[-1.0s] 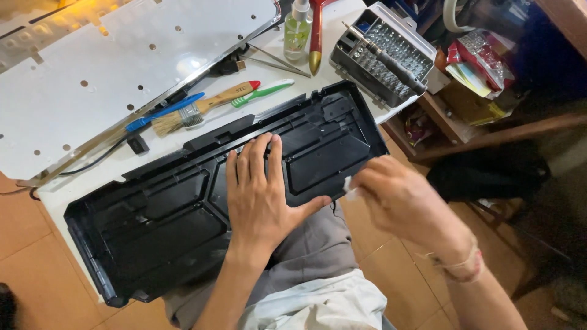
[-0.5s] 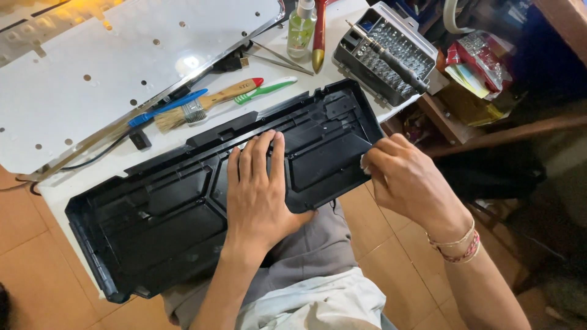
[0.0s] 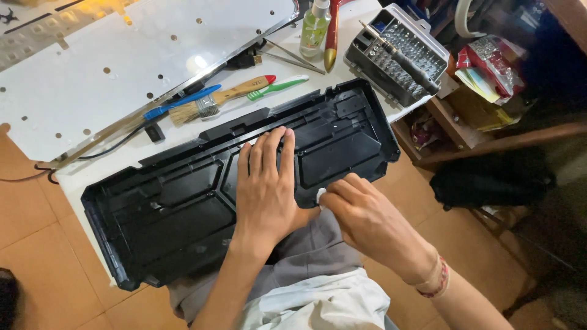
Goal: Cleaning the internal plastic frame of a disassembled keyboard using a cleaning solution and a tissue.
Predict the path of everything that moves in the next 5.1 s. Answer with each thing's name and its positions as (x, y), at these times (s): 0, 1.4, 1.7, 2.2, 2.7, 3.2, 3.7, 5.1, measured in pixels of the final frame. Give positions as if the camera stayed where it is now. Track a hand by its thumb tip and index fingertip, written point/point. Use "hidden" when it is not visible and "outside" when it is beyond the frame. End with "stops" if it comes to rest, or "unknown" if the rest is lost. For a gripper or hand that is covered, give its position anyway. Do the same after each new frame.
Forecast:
black plastic keyboard frame: (241, 184) (232, 185) (230, 184) (231, 183) (229, 192) (231, 190) stops
crumpled white tissue: (322, 195) (380, 135) (371, 118) (358, 98) (344, 105) (321, 116) hidden (305, 117)
left hand: (321, 189)/(290, 134) (360, 184)/(323, 115) (362, 184)/(317, 113) (360, 189)/(315, 115) (328, 217)/(283, 133) (320, 211)/(283, 134) (319, 217)/(283, 136) (297, 227)/(226, 141)
right hand: (338, 203)/(328, 209) (383, 140)/(383, 140) (371, 125)/(370, 119) (360, 100)/(361, 97) (347, 104)/(354, 104) (331, 120)/(324, 113) (315, 131)/(309, 128) (316, 117)/(312, 115)

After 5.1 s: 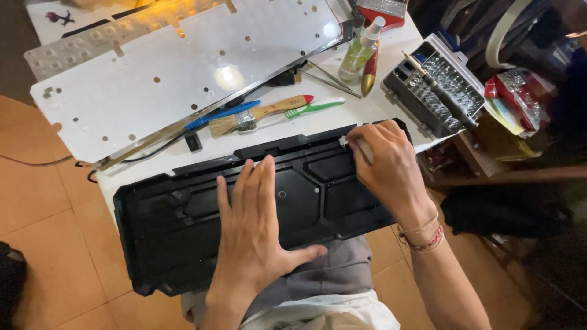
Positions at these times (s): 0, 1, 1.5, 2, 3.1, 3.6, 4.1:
black plastic keyboard frame: (268, 207) (272, 203) (266, 207) (285, 201) (290, 201) (283, 208) (283, 208)
crumpled white tissue: (344, 141) (290, 158) (260, 168) hidden (162, 202) (223, 244) (255, 255)
left hand: (327, 249)/(271, 161) (314, 252)/(226, 177) (232, 253)/(102, 216) (236, 251)/(108, 219) (218, 249)/(80, 238) (181, 271)/(172, 239) (227, 262)/(223, 242)
right hand: (354, 143)/(351, 140) (308, 157)/(282, 156) (283, 165)/(262, 159) (250, 179)/(224, 186) (156, 200)/(152, 191) (209, 230)/(216, 215) (249, 242)/(251, 229)

